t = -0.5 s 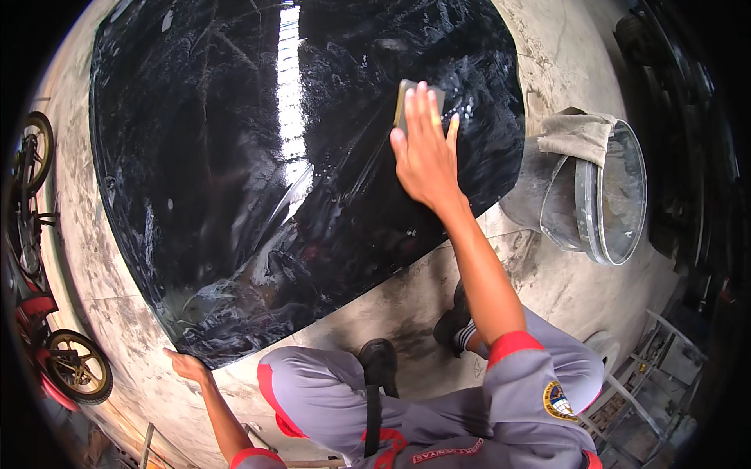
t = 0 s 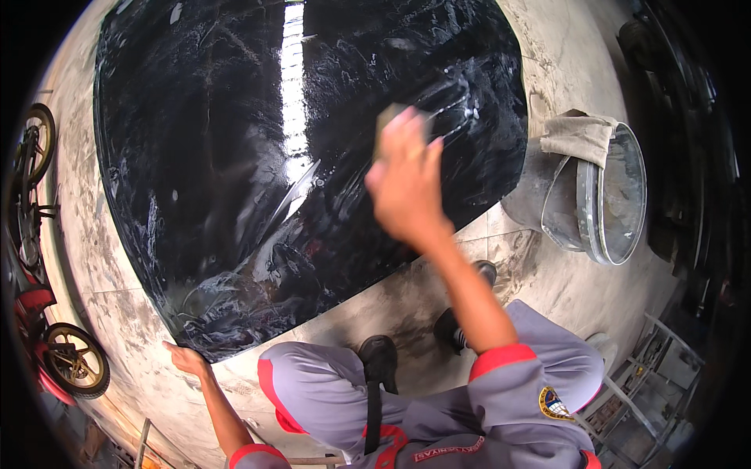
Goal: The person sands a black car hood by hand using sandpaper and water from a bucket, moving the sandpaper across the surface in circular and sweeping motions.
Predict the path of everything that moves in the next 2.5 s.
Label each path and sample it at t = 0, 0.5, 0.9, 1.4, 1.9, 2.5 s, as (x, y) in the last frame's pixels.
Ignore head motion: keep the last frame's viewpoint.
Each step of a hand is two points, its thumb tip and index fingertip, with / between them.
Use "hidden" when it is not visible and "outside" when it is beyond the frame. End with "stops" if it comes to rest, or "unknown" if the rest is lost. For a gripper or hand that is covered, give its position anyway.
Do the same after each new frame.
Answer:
gray sandpaper pad: (401, 134) (333, 212) (386, 171) (457, 84) (502, 77) (383, 182)
right hand: (375, 168)/(394, 124) (322, 255)/(312, 211) (377, 212)/(375, 166) (438, 111)/(452, 72) (483, 86)/(503, 66) (379, 224)/(371, 181)

